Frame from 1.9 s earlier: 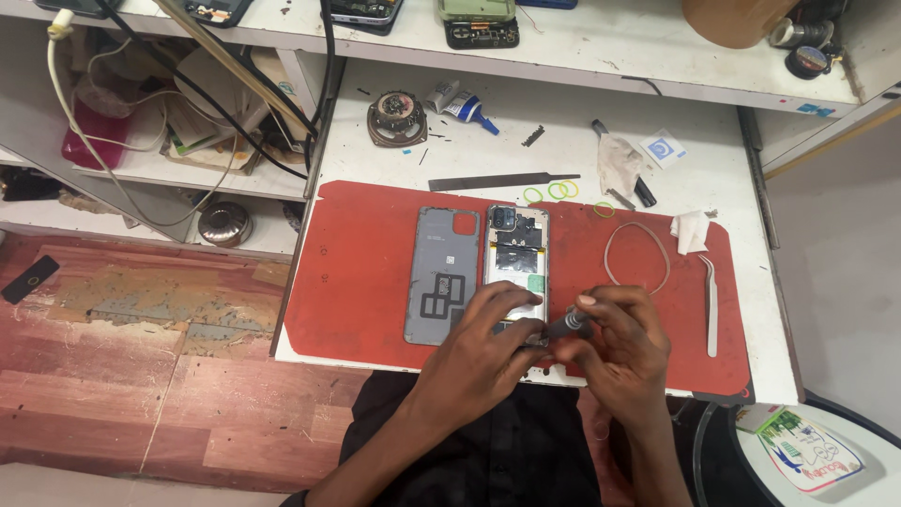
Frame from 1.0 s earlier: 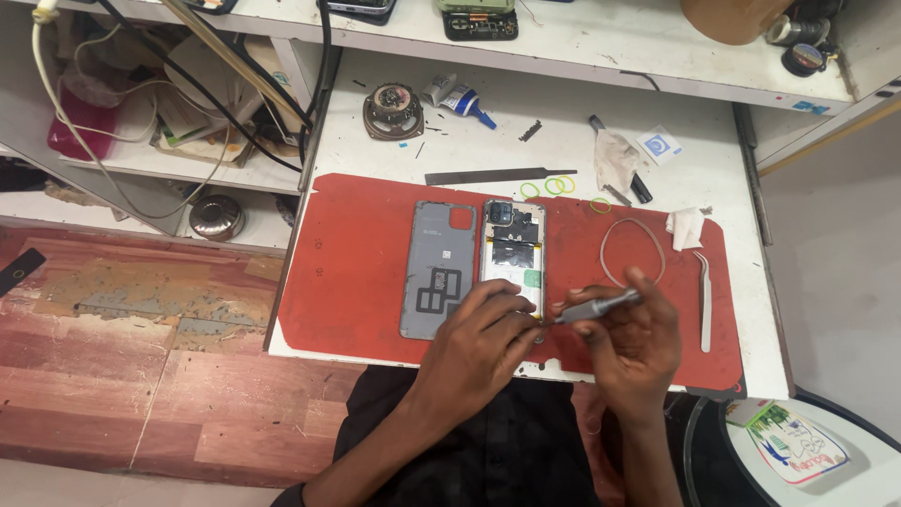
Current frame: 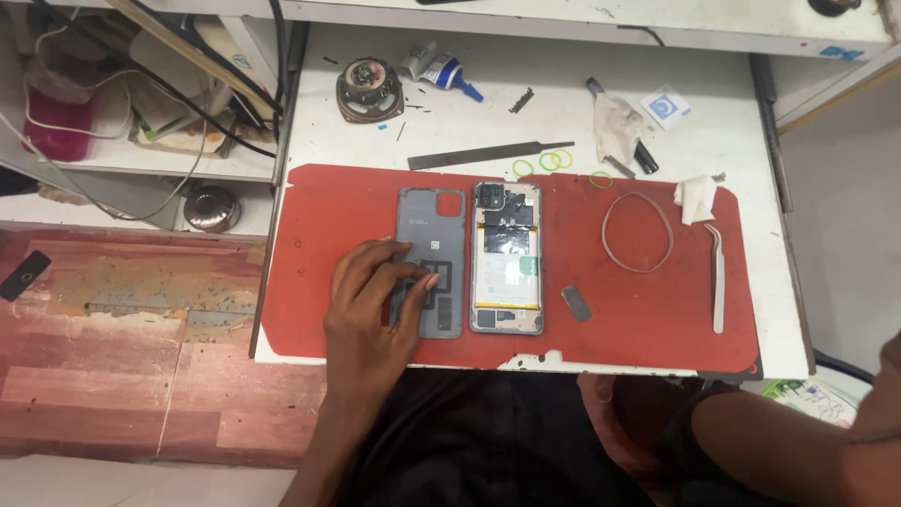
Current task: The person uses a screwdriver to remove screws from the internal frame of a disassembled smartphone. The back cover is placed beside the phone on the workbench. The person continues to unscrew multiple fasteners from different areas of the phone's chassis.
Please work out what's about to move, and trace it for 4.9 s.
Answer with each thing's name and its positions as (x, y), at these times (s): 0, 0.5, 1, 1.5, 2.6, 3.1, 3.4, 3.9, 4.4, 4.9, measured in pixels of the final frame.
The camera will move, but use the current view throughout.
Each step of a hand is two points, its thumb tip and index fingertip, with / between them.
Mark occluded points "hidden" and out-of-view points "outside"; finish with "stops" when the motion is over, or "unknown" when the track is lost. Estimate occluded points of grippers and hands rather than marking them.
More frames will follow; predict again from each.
grey precision screwdriver: hidden hidden hidden (889, 376) (577, 303) (571, 302) (542, 313) (540, 326) (535, 331) (540, 323)
left hand: (433, 276)/(419, 272) (436, 271)/(422, 269) (421, 271)/(420, 272) (431, 258)/(416, 258) (509, 346)/(499, 318) (514, 344)/(503, 320) (517, 345)/(511, 312) (524, 318)/(548, 293) (532, 330)/(557, 300) (554, 331)/(542, 302)
right hand: outside (878, 340)/outside (851, 335)/outside (768, 291)/(848, 218) (574, 299)/(616, 241) (570, 301)/(621, 244) (533, 311)/(558, 273) (569, 376)/(535, 300) (578, 381)/(531, 305) (589, 378)/(542, 293)

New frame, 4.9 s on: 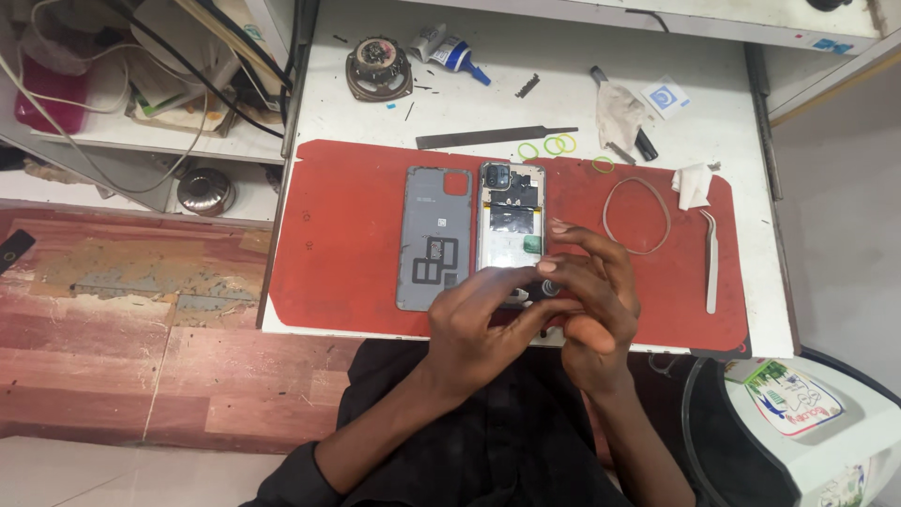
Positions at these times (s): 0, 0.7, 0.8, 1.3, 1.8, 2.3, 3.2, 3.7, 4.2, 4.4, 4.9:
grey precision screwdriver: (542, 289) (549, 286) (545, 291) (542, 293) (536, 289) (550, 289) (549, 283) (566, 277) (568, 263) (560, 266) (552, 258)
left hand: (555, 297)/(544, 270) (537, 292)/(559, 270) (555, 297)/(553, 268) (539, 306)/(539, 279) (502, 293)/(508, 270) (515, 300)/(516, 277) (524, 317)/(517, 285) (524, 305)/(518, 283) (429, 253)/(433, 244) (435, 258)/(432, 246) (472, 263)/(470, 252)
right hand: (588, 334)/(544, 262) (590, 312)/(548, 259) (588, 313)/(549, 259) (564, 314)/(546, 261) (564, 295)/(538, 265) (568, 290)/(564, 257) (564, 285)/(558, 250) (571, 281)/(599, 226) (569, 267)/(606, 213) (564, 271)/(585, 218) (529, 269)/(548, 233)

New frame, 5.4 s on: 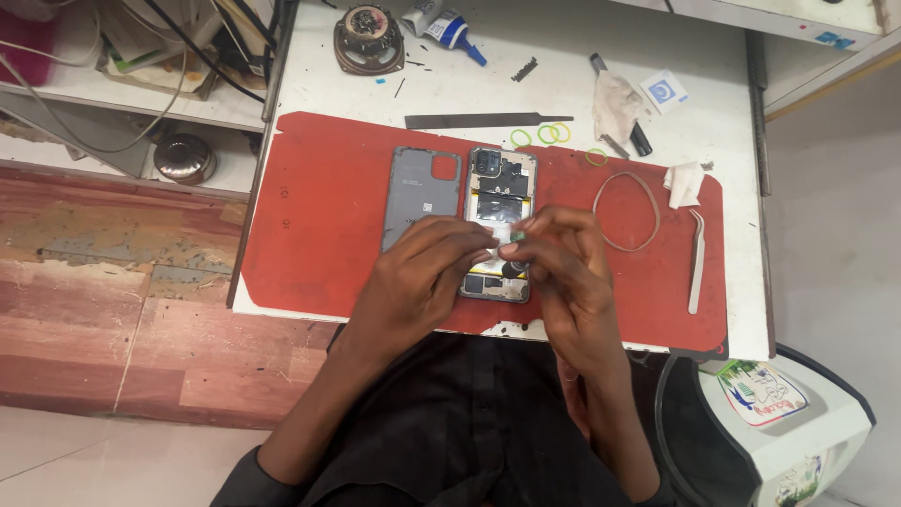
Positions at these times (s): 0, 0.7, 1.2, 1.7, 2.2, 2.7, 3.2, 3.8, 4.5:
grey precision screwdriver: (514, 268) (519, 262) (515, 267) (515, 266) (514, 264) (519, 263) (516, 259) (519, 263) (531, 259)
left hand: (474, 253)/(487, 238) (532, 275)/(525, 250) (534, 277)/(515, 248) (530, 284)/(510, 259) (504, 305)/(474, 289) (498, 286)/(503, 243) (522, 331)/(495, 323) (476, 271)/(459, 292) (489, 272)/(483, 262)
right hand: (534, 267)/(507, 250) (547, 301)/(520, 234) (544, 303)/(519, 233) (523, 291)/(528, 229) (531, 264)/(522, 236) (530, 265)/(529, 236) (532, 264)/(518, 237) (543, 259)/(525, 237) (551, 258)/(550, 216)

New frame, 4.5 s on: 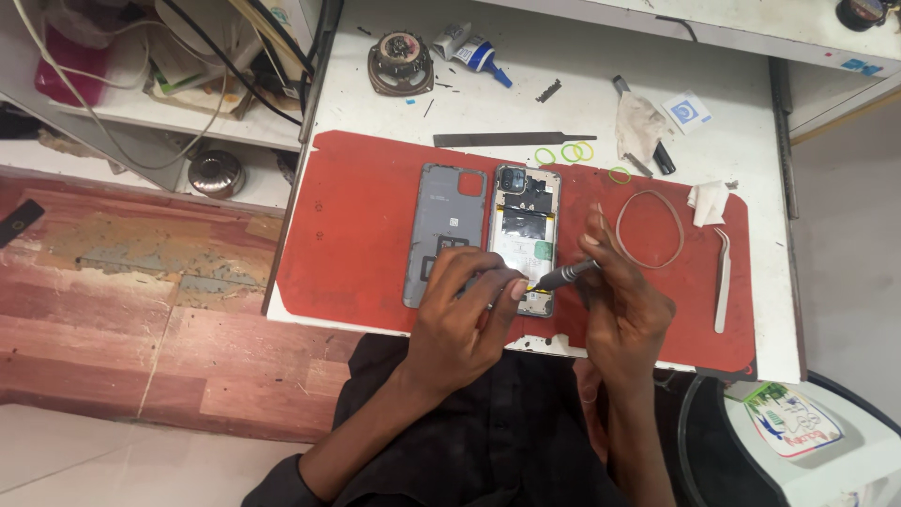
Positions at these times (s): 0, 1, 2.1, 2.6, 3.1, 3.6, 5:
grey precision screwdriver: (563, 276) (562, 272) (558, 277) (557, 276) (544, 301) (542, 305) (544, 311)
left hand: (524, 287)/(517, 277) (541, 317)/(526, 275) (461, 256)/(450, 247) (510, 292)/(506, 280) (517, 328)/(521, 287) (532, 303)/(559, 284) (538, 310)/(561, 306)
right hand: (582, 276)/(584, 235) (577, 273)/(589, 230) (579, 282)/(578, 229) (578, 279)/(580, 228) (537, 324)/(550, 276) (575, 363)/(541, 291) (590, 365)/(537, 296)

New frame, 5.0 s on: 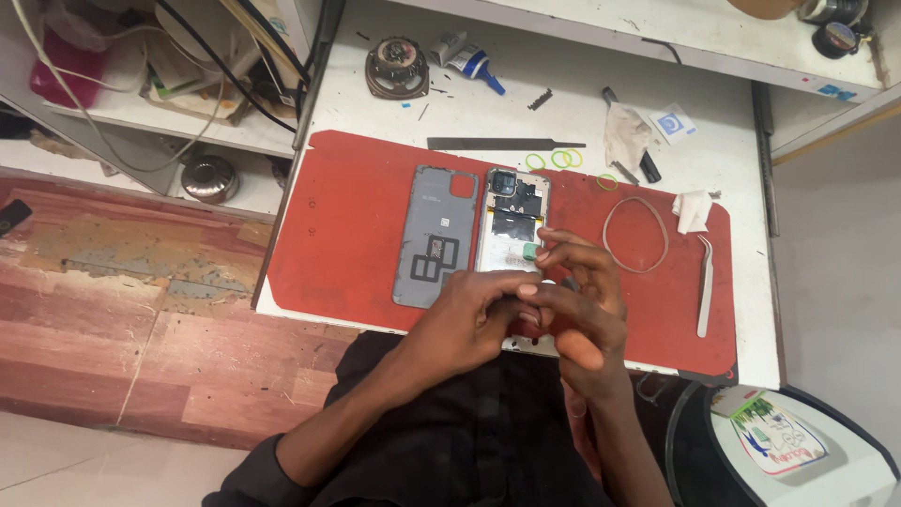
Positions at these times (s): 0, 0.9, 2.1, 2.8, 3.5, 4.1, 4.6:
left hand: (525, 307)/(547, 302) (536, 305)/(537, 274) (514, 294)/(545, 283) (504, 294)/(539, 287) (508, 307)/(540, 280) (471, 255)/(476, 249) (471, 258)/(472, 248)
right hand: (573, 354)/(524, 291) (584, 347)/(527, 282) (594, 345)/(529, 281) (594, 348)/(527, 282) (589, 345)/(530, 279) (535, 300)/(536, 279) (549, 290)/(544, 268)

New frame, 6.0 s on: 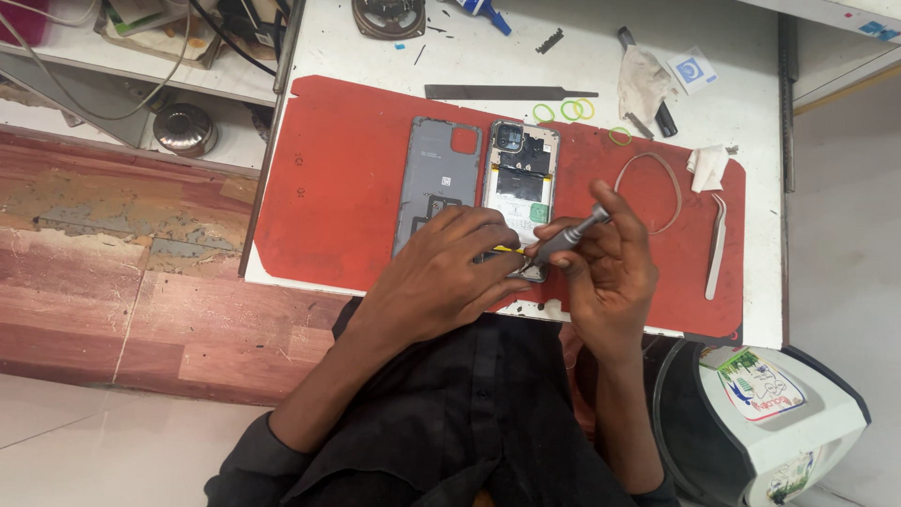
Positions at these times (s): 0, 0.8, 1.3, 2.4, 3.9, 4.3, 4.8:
grey precision screwdriver: (563, 239) (560, 240) (560, 237) (546, 255) (562, 240) (564, 239) (565, 233)
left hand: (521, 291)/(515, 261) (511, 291)/(513, 260) (510, 288)/(513, 260) (506, 288)/(511, 252) (517, 292)/(511, 262) (516, 292)/(509, 263) (485, 261)/(482, 244)
right hand: (557, 247)/(601, 182) (555, 244)/(588, 186) (552, 242)/(595, 181) (557, 261)/(566, 228) (568, 246)/(597, 190) (569, 244)/(603, 187) (565, 240)/(614, 180)

